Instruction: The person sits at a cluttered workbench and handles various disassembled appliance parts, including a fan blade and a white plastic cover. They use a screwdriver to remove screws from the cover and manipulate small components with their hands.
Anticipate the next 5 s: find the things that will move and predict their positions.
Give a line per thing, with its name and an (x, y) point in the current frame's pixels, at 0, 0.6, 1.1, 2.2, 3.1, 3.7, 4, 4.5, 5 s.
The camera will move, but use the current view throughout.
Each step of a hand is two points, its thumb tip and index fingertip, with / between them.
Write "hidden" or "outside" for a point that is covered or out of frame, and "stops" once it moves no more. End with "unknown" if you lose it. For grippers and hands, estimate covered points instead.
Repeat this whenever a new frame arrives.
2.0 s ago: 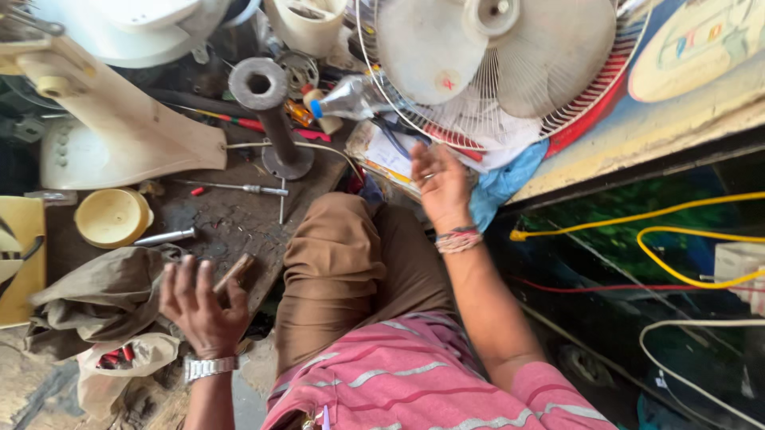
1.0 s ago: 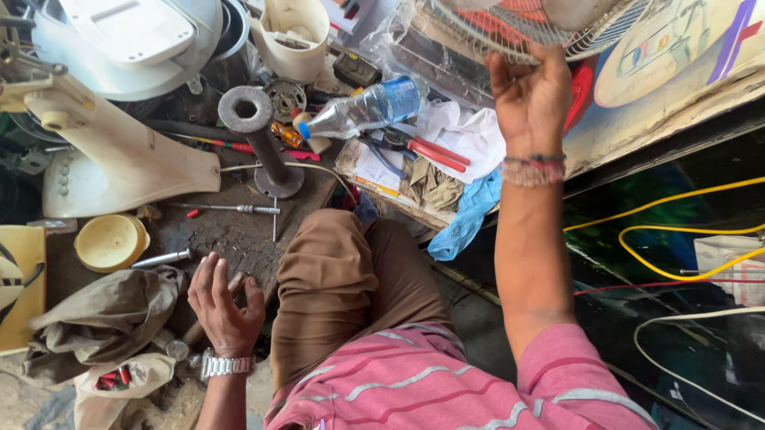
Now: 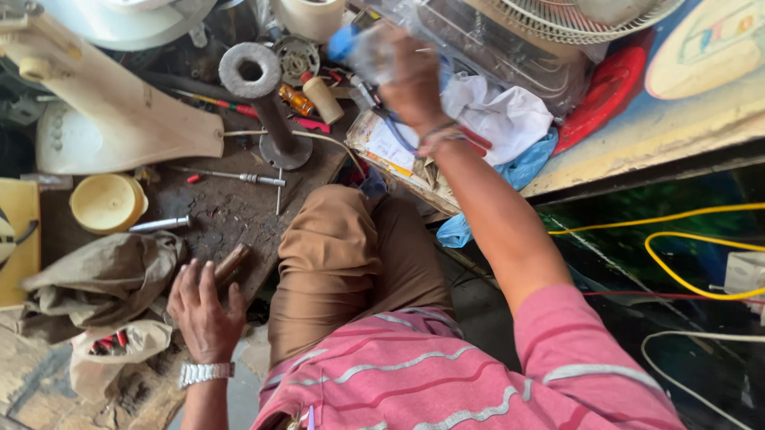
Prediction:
clear plastic bottle with blue cap: (377, 50) (439, 39) stops
wooden-handled hammer: (229, 264) (227, 265) (255, 228) (254, 196) (253, 204) (259, 198) (279, 202) (384, 100) (383, 124)
small plastic bag of red parts: (115, 350) (115, 350) (85, 383) (341, 109) (372, 76) stops
khaki rag: (102, 281) (102, 281) (102, 281) (102, 281) outside (3, 293) (47, 298) (79, 290) (130, 307)
left hand: (232, 285)/(208, 260) (221, 287)/(222, 277) (125, 311)/(102, 303) (157, 320)/(91, 277) outside (5, 356)/outside (42, 360)/(26, 336) (67, 346)/(55, 327) (180, 317)/(123, 284)
right hand: (385, 67)/(390, 25) (309, 218)/(301, 190) (283, 230)/(276, 217) (348, 102)/(342, 74) (281, 225)/(269, 218) (275, 195)/(272, 191) (299, 214)/(288, 195) (389, 123)/(384, 96) (283, 213)/(270, 202)

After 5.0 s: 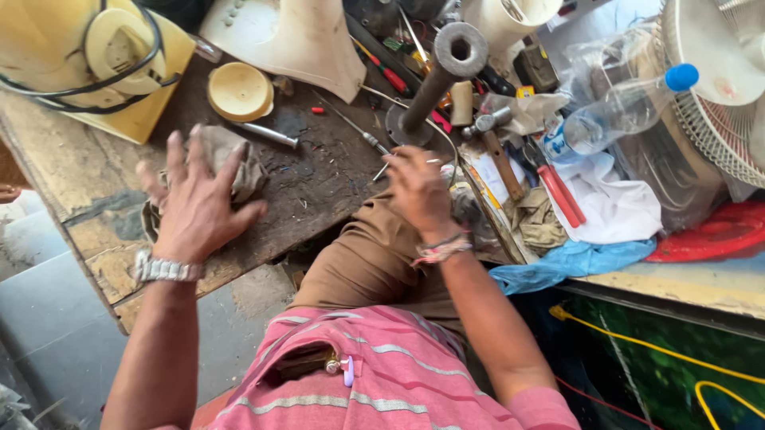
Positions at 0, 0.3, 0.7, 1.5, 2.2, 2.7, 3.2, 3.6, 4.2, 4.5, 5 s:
khaki rag: (215, 173) (192, 184) stops
shiny metal socket tube: (268, 134) (286, 144) (231, 128) (260, 150) stops
left hand: (259, 208)/(236, 152) (266, 121)/(266, 130) (271, 141)/(266, 135) (270, 131)/(266, 131) (304, 127)/(302, 130) (323, 135)/(326, 135) (347, 188)/(337, 161) (356, 206)/(334, 167) (357, 215)/(331, 175) (346, 217)/(327, 178) (335, 209)/(330, 187)
right hand: (392, 175)/(389, 160) (367, 185)/(366, 176) (330, 141)/(330, 132) (322, 127)/(327, 127) (326, 136)/(324, 137) (333, 132)/(330, 125) (474, 109)/(473, 108) (552, 48)/(546, 53) (444, 128)/(449, 126) (353, 169)/(354, 164) (359, 175)/(359, 168)

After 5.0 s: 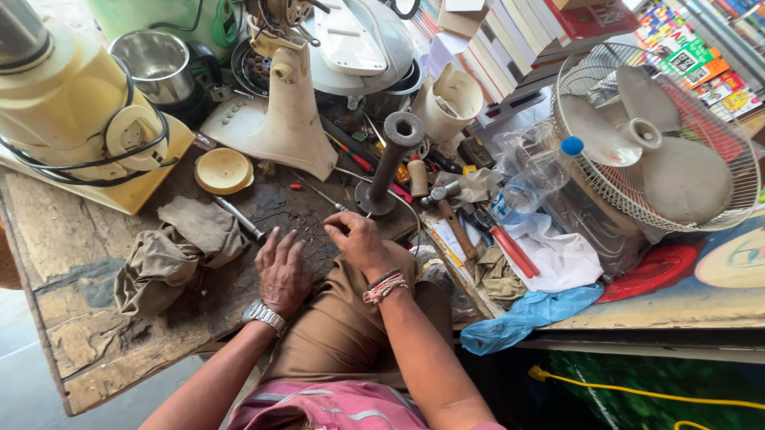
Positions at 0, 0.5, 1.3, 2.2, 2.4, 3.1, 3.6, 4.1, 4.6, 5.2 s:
left hand: (305, 262)/(301, 241) (300, 261)/(300, 257) (300, 260)/(296, 257) (314, 262)/(303, 253) (312, 262)/(301, 249) (308, 262)/(296, 237) (308, 261)/(289, 228) stops
right hand: (327, 228)/(327, 222) (328, 225)/(329, 220) (327, 226)/(328, 220) (326, 225)/(327, 220) (326, 225)/(328, 220) (324, 245)/(374, 183) (308, 252)/(336, 191) (314, 243)/(353, 185) (322, 233)/(365, 181) (346, 216)/(393, 183)

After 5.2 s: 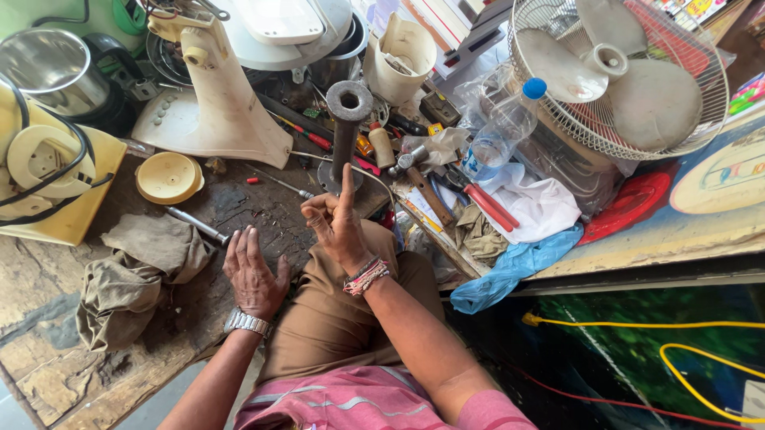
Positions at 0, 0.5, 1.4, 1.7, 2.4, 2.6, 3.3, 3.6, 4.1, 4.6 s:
thin T-handle wrench: (300, 192) (300, 192) (300, 192) (300, 192) (300, 192) (300, 192) (300, 192) (305, 198) (306, 198) (414, 165)
left hand: (282, 259)/(251, 228) (283, 257)/(253, 227) (285, 257)/(255, 227) (285, 257)/(255, 227) (285, 256)/(255, 226) (285, 256)/(256, 226) (286, 264)/(259, 234) (287, 266)/(266, 235) stops
right hand: (306, 212)/(349, 165) (282, 236)/(289, 187) (283, 232)/(311, 173) (283, 232)/(308, 174) (285, 230)/(310, 173) (284, 230)/(310, 173) (285, 242)/(283, 226) (311, 205)/(316, 197) (319, 213)/(332, 210) (416, 182)/(428, 178)

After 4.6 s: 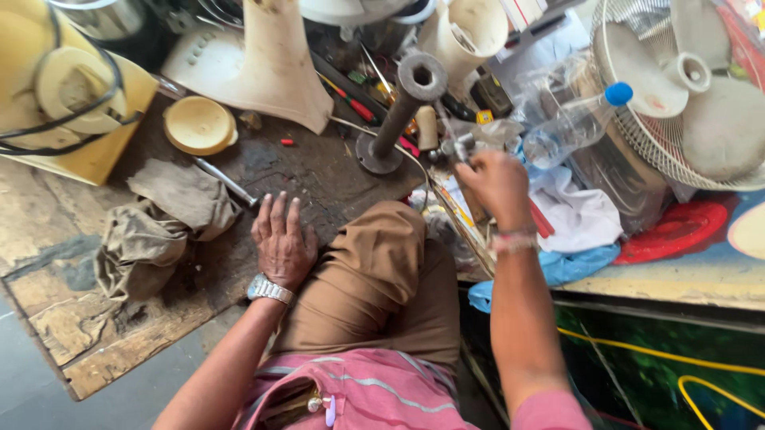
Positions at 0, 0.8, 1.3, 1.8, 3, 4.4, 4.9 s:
shiny metal socket tube: (227, 182) (227, 182) (230, 179) (300, 193) (349, 155) stops
left hand: (310, 230)/(296, 199) (309, 239)/(297, 205) (260, 209)/(258, 202) (306, 224)/(307, 223) outside unknown
right hand: (459, 167)/(471, 164) (301, 245)/(306, 241) (325, 208)/(328, 204) (342, 183)/(344, 182) (333, 193)/(334, 192) (323, 205)/(325, 202) (319, 203)/(323, 194)

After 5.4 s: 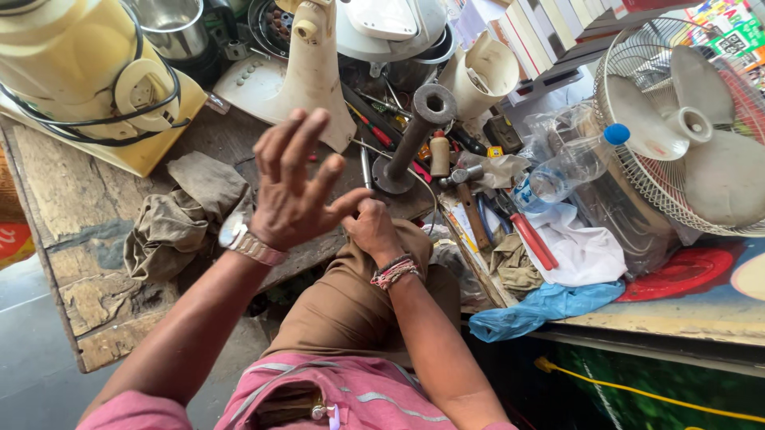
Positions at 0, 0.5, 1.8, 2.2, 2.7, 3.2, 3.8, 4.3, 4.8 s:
khaki rag: (182, 215) (182, 215) (182, 215) (182, 215) (182, 215) (182, 215) (215, 185) (332, 219) (360, 233)
left hand: (374, 192)/(340, 135) (216, 259)/(86, 124) (391, 282)/(360, 210) (375, 227)/(354, 172) (409, 96)/(381, 45) (308, 178)/(295, 156) (214, 188)/(216, 182) (360, 253)/(368, 217) (363, 265)/(347, 217)
right hand: (335, 209)/(340, 202) (490, 318)/(504, 196) (347, 259)/(344, 192) (356, 209)/(351, 184) (333, 208)/(330, 195) (329, 213)/(325, 202) (330, 216)/(328, 199) (382, 196)/(351, 193) (408, 193)/(377, 216)

